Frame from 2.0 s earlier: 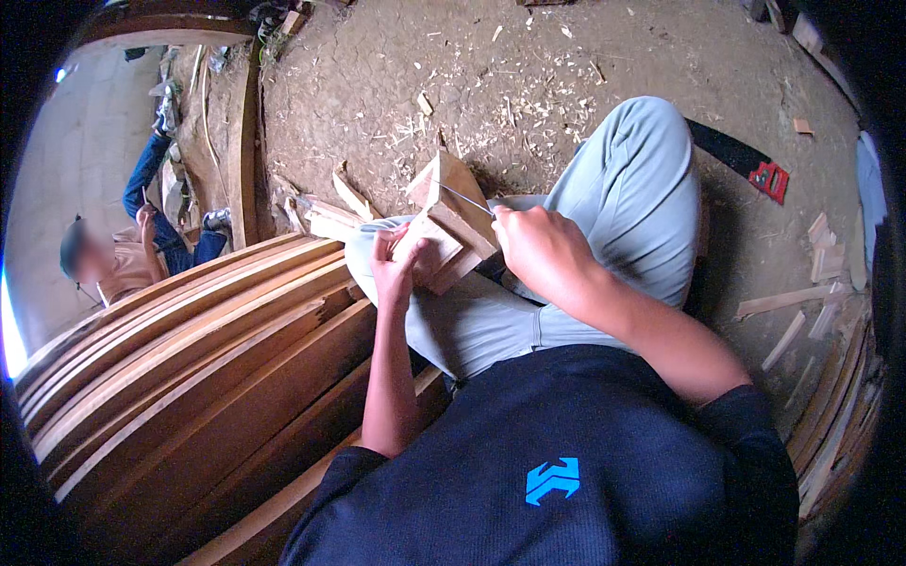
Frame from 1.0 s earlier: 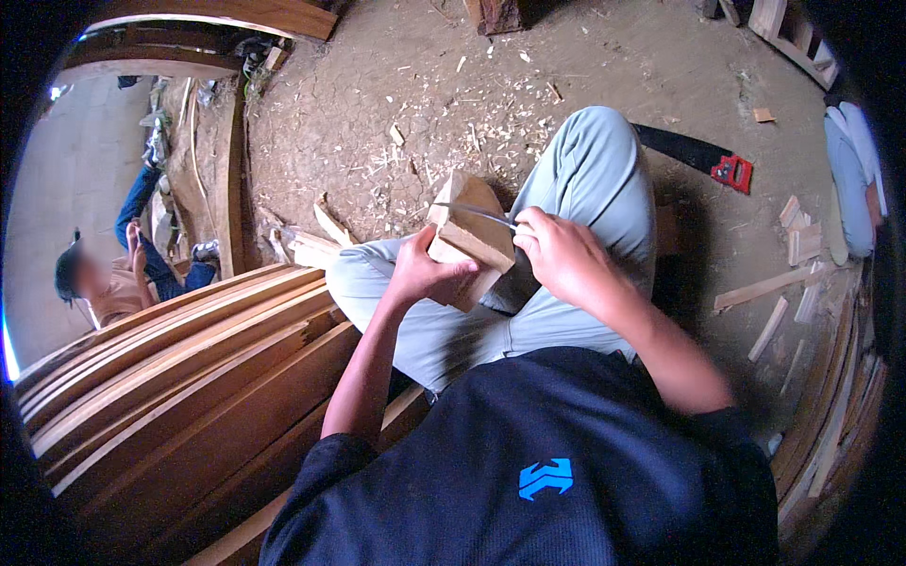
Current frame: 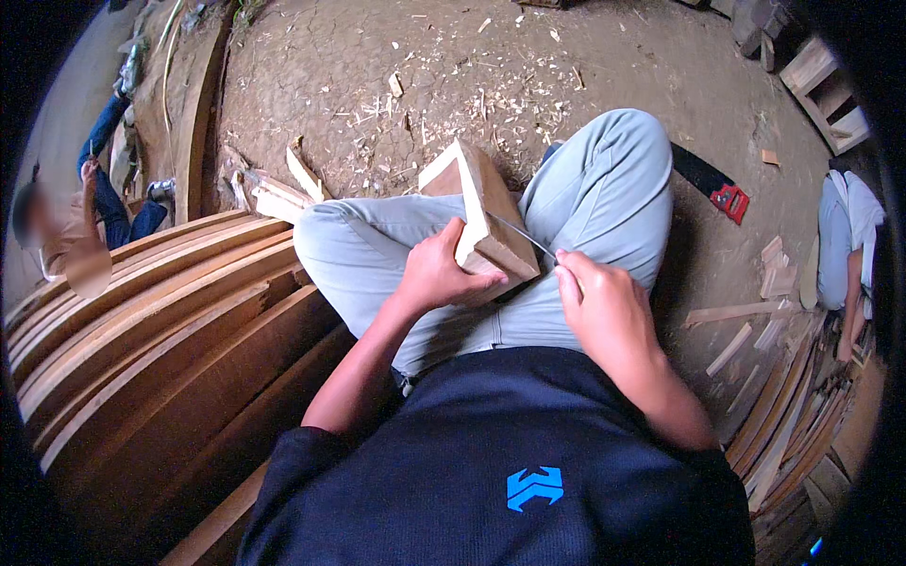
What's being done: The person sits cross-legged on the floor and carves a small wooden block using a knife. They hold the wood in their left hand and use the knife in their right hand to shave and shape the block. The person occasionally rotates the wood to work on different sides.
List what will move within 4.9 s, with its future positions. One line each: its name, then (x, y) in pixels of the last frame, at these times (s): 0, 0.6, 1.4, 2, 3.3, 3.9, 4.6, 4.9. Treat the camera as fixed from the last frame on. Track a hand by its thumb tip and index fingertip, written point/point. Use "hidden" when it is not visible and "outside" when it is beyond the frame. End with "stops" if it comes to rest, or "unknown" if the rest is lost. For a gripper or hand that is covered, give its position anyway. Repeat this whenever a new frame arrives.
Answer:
pale wooden block: (481, 215) (480, 211) (486, 214) (484, 213) (482, 215) (481, 218) (465, 223) (467, 223)
curved carving knife: (535, 243) (518, 227) (518, 225) (523, 226) (522, 241) (521, 230) (485, 213) (489, 225)
left hand: (503, 279)/(466, 237) (503, 279)/(470, 238) (506, 276)/(473, 233) (512, 275)/(478, 234) (504, 282)/(470, 240) (502, 284)/(471, 242) (478, 281)/(451, 233) (480, 281)/(451, 236)
right hand: (563, 271)/(566, 261) (545, 256)/(546, 250) (541, 253)/(545, 247) (547, 251)/(554, 254) (550, 263)/(548, 256) (544, 244)/(543, 238) (513, 244)/(515, 230) (521, 243)/(519, 229)

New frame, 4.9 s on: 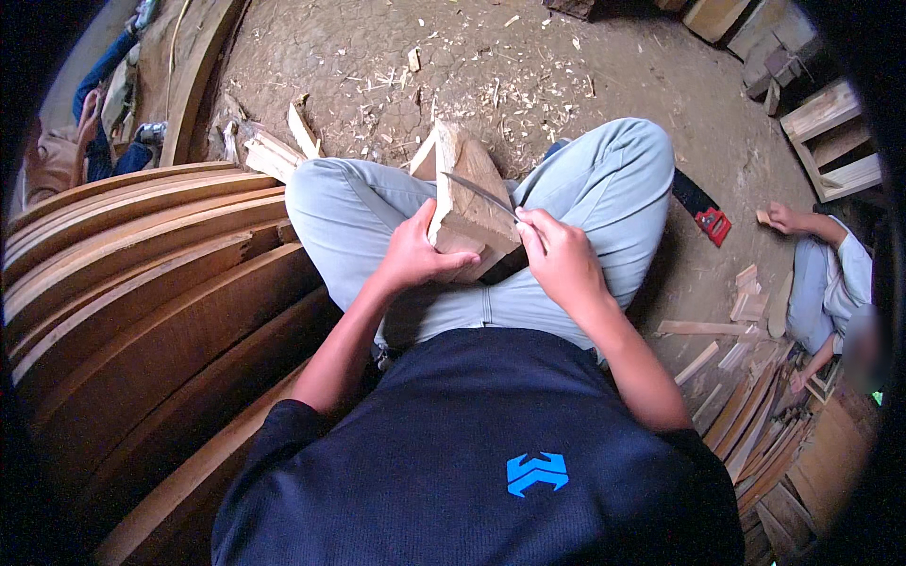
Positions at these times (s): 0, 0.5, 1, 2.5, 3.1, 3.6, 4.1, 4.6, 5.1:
curved carving knife: (495, 201) (476, 183) (488, 197) (476, 170) (494, 190) (511, 146) (492, 184) (470, 161) (500, 187)
left hand: (475, 256)/(451, 210) (464, 248)/(440, 197) (470, 256)/(444, 213) (470, 251)/(444, 201) (480, 259)/(451, 218) (477, 258)/(449, 219) (479, 262)/(449, 220) (467, 243)/(439, 195) (484, 261)/(452, 224)
right hand: (526, 222)/(524, 209) (503, 211)/(504, 199) (516, 218)/(515, 208) (502, 212)/(508, 199) (522, 203)/(522, 198) (533, 165)/(533, 157) (521, 207)/(523, 200) (500, 183)/(504, 178) (528, 206)/(529, 205)

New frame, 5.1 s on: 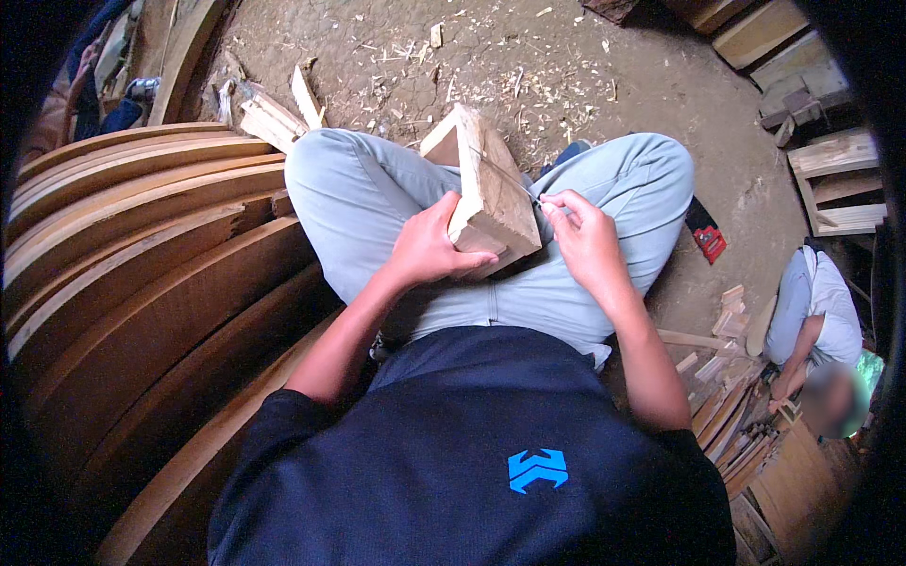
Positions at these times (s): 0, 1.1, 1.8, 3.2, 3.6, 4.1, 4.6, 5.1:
right hand: (549, 208)/(547, 206) (543, 194)/(545, 189) (545, 201)/(548, 201) (544, 205)/(551, 201) (552, 200)/(562, 201) (550, 202)/(557, 201) (545, 184)/(554, 188) (551, 207)/(557, 207)

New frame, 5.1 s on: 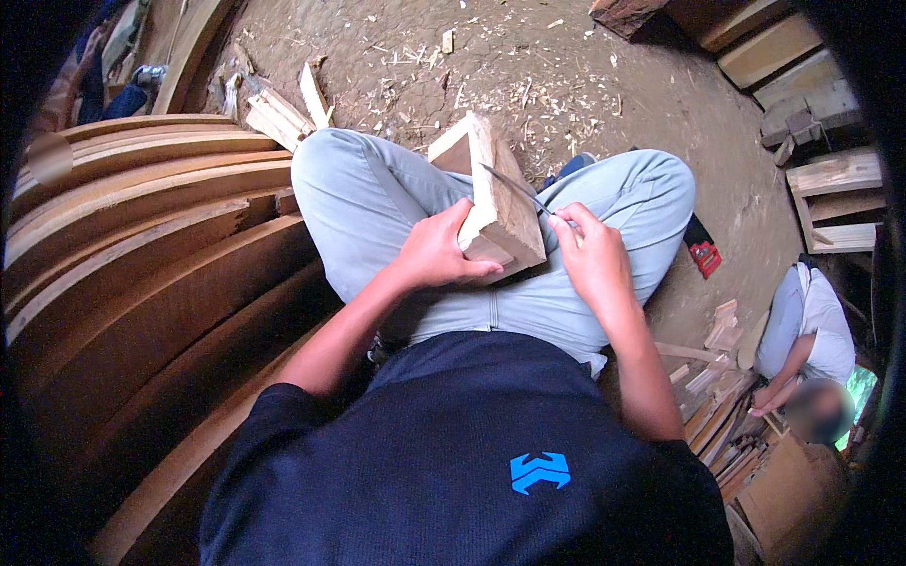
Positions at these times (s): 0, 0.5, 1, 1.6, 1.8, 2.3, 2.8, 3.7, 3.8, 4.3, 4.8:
pale wooden block: (497, 194) (494, 198) (490, 202) (499, 204) (482, 201) (477, 184) (473, 47) (455, 80) stops
curved carving knife: (531, 198) (519, 163) (532, 173) (530, 181) (522, 182) (589, 138) (601, 139) (592, 138) (590, 139) (596, 142) (547, 135)
left hand: (498, 266)/(476, 217) (491, 263)/(470, 213) (488, 261)/(468, 211) (467, 219)/(471, 207) (468, 163)/(469, 177) (467, 153)/(470, 160) (467, 65)/(460, 64) (482, 135)/(464, 131) (494, 167)/(472, 150) (499, 269)/(496, 208) (520, 275)/(531, 214)
right hand: (556, 219)/(562, 219) (538, 180)/(546, 181) (552, 196)/(552, 190) (545, 191)/(543, 195) (537, 192)/(536, 196) (599, 166)/(589, 160) (618, 164)/(601, 159) (606, 166)/(591, 161) (604, 165)/(588, 159) (598, 163)/(586, 160) (550, 162)/(556, 144)

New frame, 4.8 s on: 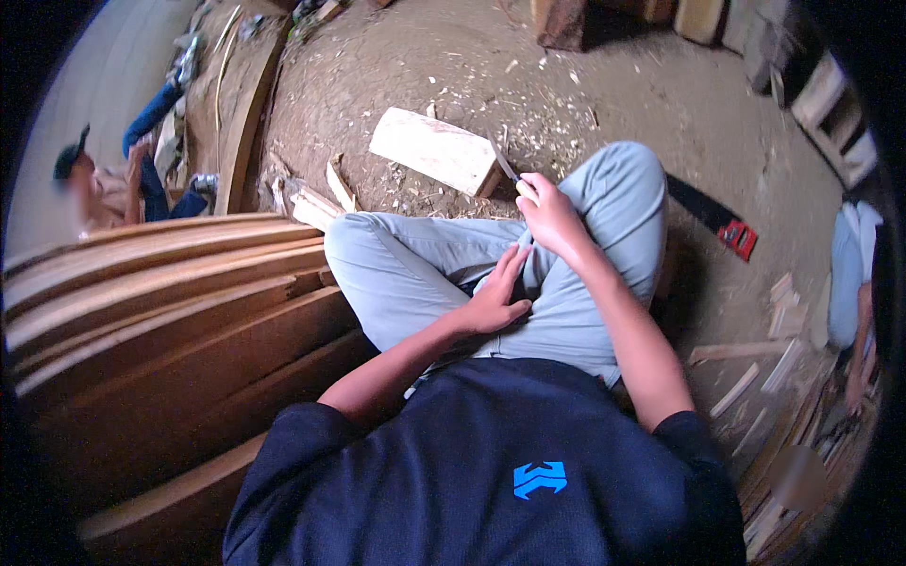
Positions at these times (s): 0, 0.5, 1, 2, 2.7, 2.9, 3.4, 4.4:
curved carving knife: (512, 173) (489, 170) (487, 163) (490, 159) (501, 156) (508, 158) (492, 169) (496, 121)
left hand: (530, 306)/(526, 248) (529, 267)/(536, 247) stops
right hand: (521, 196)/(526, 178) (507, 186)/(509, 176) (503, 180)/(513, 172) (504, 176)/(511, 174) (517, 164)/(514, 178) (524, 162)/(517, 176) (506, 193)/(515, 179) (511, 151)/(516, 142)

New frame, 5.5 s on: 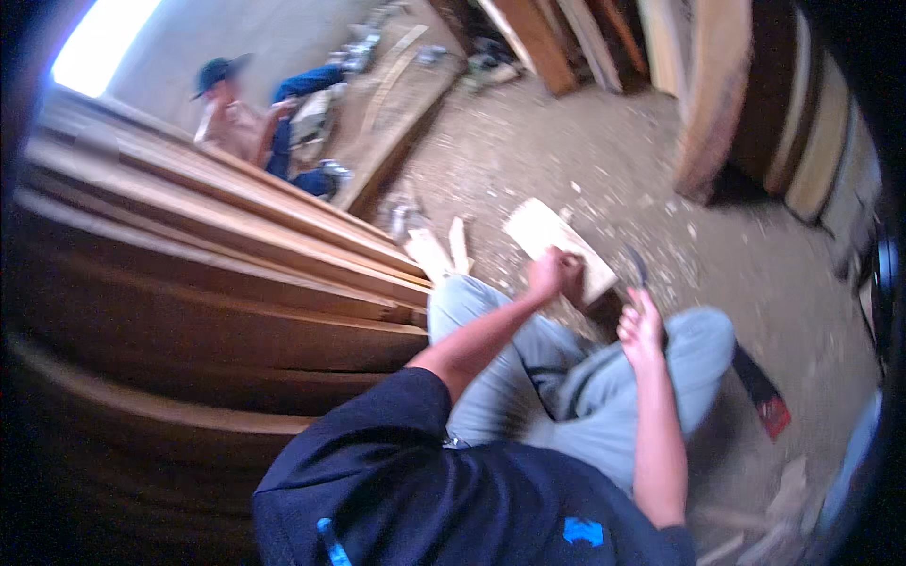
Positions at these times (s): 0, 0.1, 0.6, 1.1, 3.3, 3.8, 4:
curved carving knife: (640, 277) (640, 281) (637, 281) (599, 288) (622, 274) (611, 274) (610, 278)
left hand: (575, 262)/(570, 259) (582, 265)/(576, 259) (576, 263)/(570, 262) (553, 273)/(523, 258) (573, 261)/(567, 258) stops
right hand: (644, 288)/(628, 287) (645, 291)/(632, 293) (636, 290)/(623, 294) (607, 300)/(607, 309) (624, 288)/(609, 295) (612, 287)/(603, 297) (611, 290)/(603, 300)

